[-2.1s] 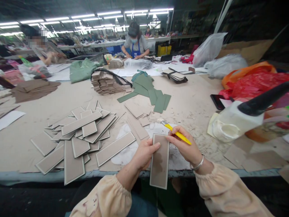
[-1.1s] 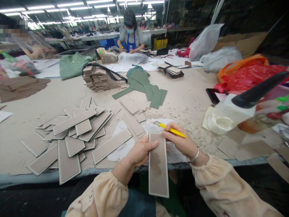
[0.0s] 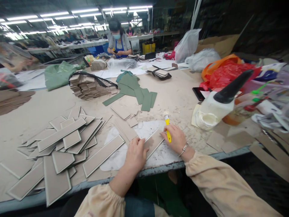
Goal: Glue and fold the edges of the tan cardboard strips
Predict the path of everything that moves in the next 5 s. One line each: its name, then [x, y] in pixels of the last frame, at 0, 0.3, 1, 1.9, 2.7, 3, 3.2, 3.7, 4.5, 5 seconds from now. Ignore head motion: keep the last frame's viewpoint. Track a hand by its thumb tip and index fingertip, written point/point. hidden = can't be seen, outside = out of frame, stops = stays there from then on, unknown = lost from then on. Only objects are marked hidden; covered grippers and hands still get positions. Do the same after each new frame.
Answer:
yellow-handled glue brush: [168, 129] [156, 128] [165, 124] [171, 122] [172, 129] [169, 126] [170, 125] [170, 126] [166, 132] [180, 129]
white-edged tan cardboard strip: [153, 143] [148, 146] [150, 144] [149, 147] [150, 136] [128, 121] [90, 115] [90, 110] stops
plain tan cardboard strip: [125, 129] [125, 129] [125, 129] [125, 129] [125, 129] [125, 129] [125, 129] [125, 129] [127, 129] [121, 133]
left hand: [145, 147]/[145, 140] [145, 147]/[142, 140] [163, 168]/[158, 146] [144, 160]/[140, 153] [130, 139]/[134, 139] [107, 124]/[111, 125] [81, 120]/[86, 120] [122, 130]/[116, 124] [122, 125]/[120, 119] [108, 127]/[103, 131]
right hand: [163, 133]/[164, 133] [149, 139]/[153, 134] [158, 131]/[160, 129] [166, 126]/[166, 125] [164, 130]/[169, 131] [162, 130]/[165, 128] [163, 130]/[166, 129] [163, 131]/[166, 131] [161, 138]/[162, 136] [174, 129]/[170, 126]

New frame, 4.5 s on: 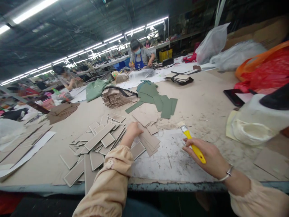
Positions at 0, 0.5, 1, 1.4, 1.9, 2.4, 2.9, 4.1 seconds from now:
yellow-handled glue brush: [192, 143] [211, 142] [209, 141] [210, 139] [219, 140] [254, 137] outside outside
plain tan cardboard strip: [147, 136] [142, 140] [140, 138] stops
green strip with pale backing: hidden hidden hidden [169, 104] [167, 101] [187, 144] [181, 158] [178, 163]
left hand: [143, 132]/[140, 126] [132, 134]/[127, 137] [133, 128]/[130, 127] [173, 116]/[166, 112] [168, 113]/[162, 114] [167, 151]/[168, 148] [168, 177]/[169, 172] [156, 158]/[157, 156]
right hand: [186, 149]/[187, 148] [203, 141]/[197, 137] [205, 142]/[200, 137] [205, 143]/[200, 137] [211, 143]/[205, 137] [262, 132]/[235, 132] outside/[283, 131] [284, 127]/[278, 129]

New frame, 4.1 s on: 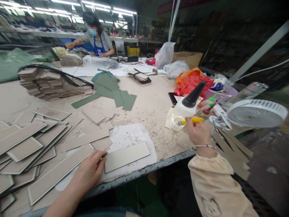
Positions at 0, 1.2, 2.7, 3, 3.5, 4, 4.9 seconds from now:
yellow-handled glue brush: [190, 121] [179, 128] [150, 141] [148, 143] [124, 154] [152, 143] [122, 154]
green strip with pale backing: [127, 157] [124, 158] [123, 157] [120, 158] [112, 161] [111, 161] [110, 161]
left hand: [105, 158]/[107, 155] [102, 172]/[108, 174] [104, 171]/[106, 177] [104, 172]/[104, 178] [105, 171]/[106, 176] unknown
right hand: [187, 118]/[186, 120] [178, 123]/[178, 126] [146, 139]/[149, 149] [144, 141]/[145, 143] [122, 153]/[123, 156] [149, 141]/[151, 150] [120, 153]/[121, 155]

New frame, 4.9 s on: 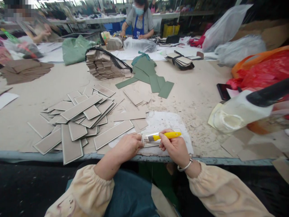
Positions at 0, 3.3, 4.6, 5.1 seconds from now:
yellow-handled glue brush: [163, 136] outside [194, 129] [191, 130]
green strip with pale backing: [154, 139] [196, 148] [164, 139] [162, 139]
stained tan cardboard strip: [236, 142] [245, 144] [167, 137] [164, 137]
left hand: [142, 146]/[140, 151] [235, 142]/[227, 141] [140, 141]/[142, 142] [141, 141]/[142, 143]
right hand: [161, 135]/[160, 137] [270, 145]/outside [183, 134]/[189, 132] [180, 135]/[185, 132]

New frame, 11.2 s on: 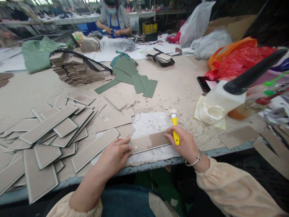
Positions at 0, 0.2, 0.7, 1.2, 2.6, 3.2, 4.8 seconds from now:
yellow-handled glue brush: [175, 127] [174, 127] [174, 127] [175, 126] [170, 137] [168, 137] [178, 136]
left hand: [130, 152]/[132, 152] [130, 151]/[131, 152] [130, 152]/[131, 152] [130, 151]/[130, 153] [130, 152]/[131, 153] [153, 157]/[151, 137] unknown
right hand: [168, 134]/[168, 133] [168, 134]/[168, 133] [167, 134]/[168, 133] [167, 134]/[168, 131] [162, 150]/[163, 144] [162, 149]/[164, 144] [177, 161]/[171, 149]

